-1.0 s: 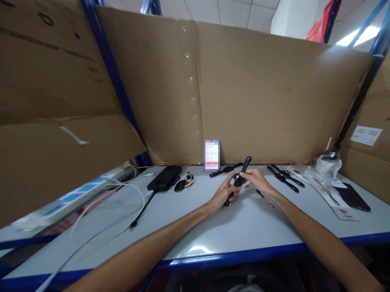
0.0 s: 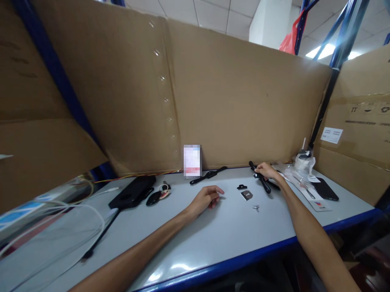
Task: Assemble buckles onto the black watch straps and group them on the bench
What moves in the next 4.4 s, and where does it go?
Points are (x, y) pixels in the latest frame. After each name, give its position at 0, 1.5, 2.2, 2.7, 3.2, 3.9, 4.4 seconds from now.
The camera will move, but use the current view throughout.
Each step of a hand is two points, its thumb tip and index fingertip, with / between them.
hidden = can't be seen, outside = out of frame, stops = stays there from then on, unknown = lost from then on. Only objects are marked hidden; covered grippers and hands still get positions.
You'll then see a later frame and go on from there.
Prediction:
black watch with strap: (211, 174) (218, 187) (215, 184) (218, 184) (222, 188) (219, 187) (218, 188)
small square metal plate: (247, 195) (248, 196) (234, 195) (227, 185) (222, 187) (218, 185) (218, 187)
small black buckle piece: (242, 187) (242, 187) hidden hidden hidden (241, 186) (239, 179)
left hand: (220, 196)/(224, 194) (217, 190)/(215, 191) (216, 185)/(215, 188) (218, 184)/(218, 192) (225, 189)/(223, 196) (220, 188)/(218, 196) (219, 190)/(219, 197)
right hand: (253, 171)/(256, 175) (244, 200)/(254, 195) (238, 200)/(235, 192) (226, 188)/(231, 187) (227, 191)/(228, 191) (243, 189)/(242, 184) (245, 180)/(243, 182)

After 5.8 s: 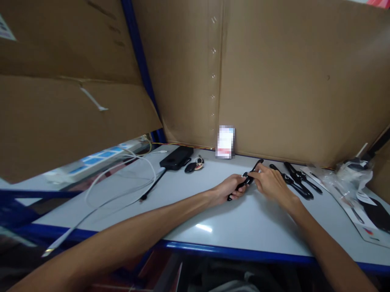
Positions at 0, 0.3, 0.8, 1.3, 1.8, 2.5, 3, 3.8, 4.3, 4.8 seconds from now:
black watch with strap: (247, 179) (248, 171) (250, 175) (252, 173) (250, 172) (253, 174) (252, 174) (250, 174) stops
small silver screws: (283, 205) (283, 205) (283, 205) (283, 205) (283, 205) (283, 205) (283, 205) (281, 205) (266, 183) hidden
right hand: (256, 175)/(249, 176) (260, 163)/(261, 170) (249, 171)/(250, 176) (249, 171)/(251, 176) (266, 172)/(269, 178) (258, 175)/(259, 180) (256, 175)/(258, 181) (282, 206)/(284, 207) (266, 184)/(264, 187) (247, 166)/(249, 171)

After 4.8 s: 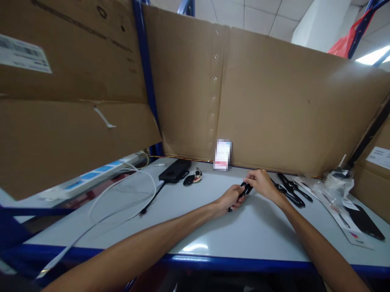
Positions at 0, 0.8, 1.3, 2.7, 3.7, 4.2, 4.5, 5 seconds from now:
left hand: (247, 186)/(244, 193) (248, 191)/(245, 193) (248, 194)/(244, 193) stops
right hand: (244, 179)/(246, 184) (243, 184)/(245, 188) (244, 183)/(246, 184) (245, 186)/(250, 193) (246, 182)/(250, 189) (246, 183)/(250, 192) stops

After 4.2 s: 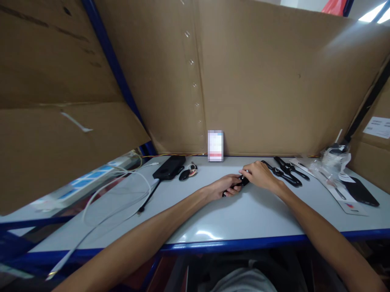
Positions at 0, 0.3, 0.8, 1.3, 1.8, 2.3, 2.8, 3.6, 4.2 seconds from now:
black watch with strap: (243, 181) (243, 181) (244, 181) (241, 169) stops
left hand: (243, 182)/(244, 181) (243, 182)/(244, 181) (243, 183)/(245, 181) (243, 171)/(243, 169) (245, 171)/(245, 164) (244, 171)/(243, 165) (242, 175)/(245, 168) (236, 178)/(243, 164) (233, 184)/(243, 167)
right hand: (240, 170)/(246, 178) (240, 172)/(249, 180) (241, 169)/(249, 178) (247, 177)/(247, 175) (245, 177)/(247, 178) (249, 161)/(251, 167) (243, 169)/(242, 174) stops

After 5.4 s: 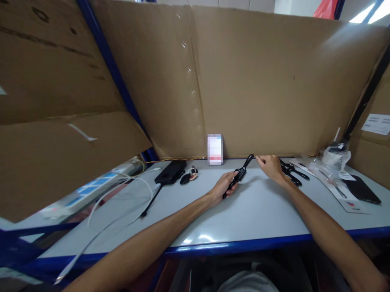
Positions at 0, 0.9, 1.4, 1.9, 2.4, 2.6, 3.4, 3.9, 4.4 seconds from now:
black watch with strap: (240, 174) (232, 171) (228, 173) (229, 176) (237, 175) (241, 178) (268, 173) stops
left hand: (239, 172)/(239, 178) (232, 168)/(232, 177) (230, 165)/(232, 175) (233, 169)/(238, 176) (239, 170)/(235, 179) (244, 174)/(244, 181) (246, 187)/(250, 189) (245, 188)/(249, 189) (244, 185)/(248, 185)
right hand: (257, 157)/(261, 167) (255, 160)/(259, 168) (255, 160)/(259, 168) (255, 159)/(260, 168) (258, 154)/(262, 166) (244, 166)/(246, 180) (265, 164)/(267, 167) (289, 165)/(291, 165) (291, 159)/(294, 160)

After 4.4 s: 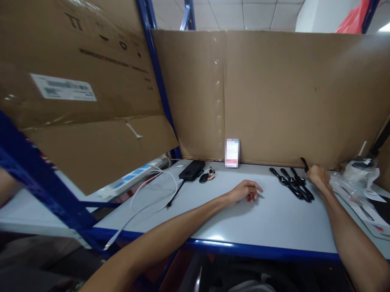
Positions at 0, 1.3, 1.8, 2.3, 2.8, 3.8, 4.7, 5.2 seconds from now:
black watch with strap: (312, 174) (260, 183) (254, 180) stops
left hand: (258, 191)/(262, 192) (261, 186)/(256, 188) (253, 183)/(253, 188) (253, 186)/(254, 189) (255, 186)/(253, 187) stops
right hand: (307, 169)/(310, 172) (262, 168)/(264, 172) (254, 179)/(256, 185) (256, 182)/(257, 186) (261, 181)/(254, 184) (262, 181)/(254, 182) stops

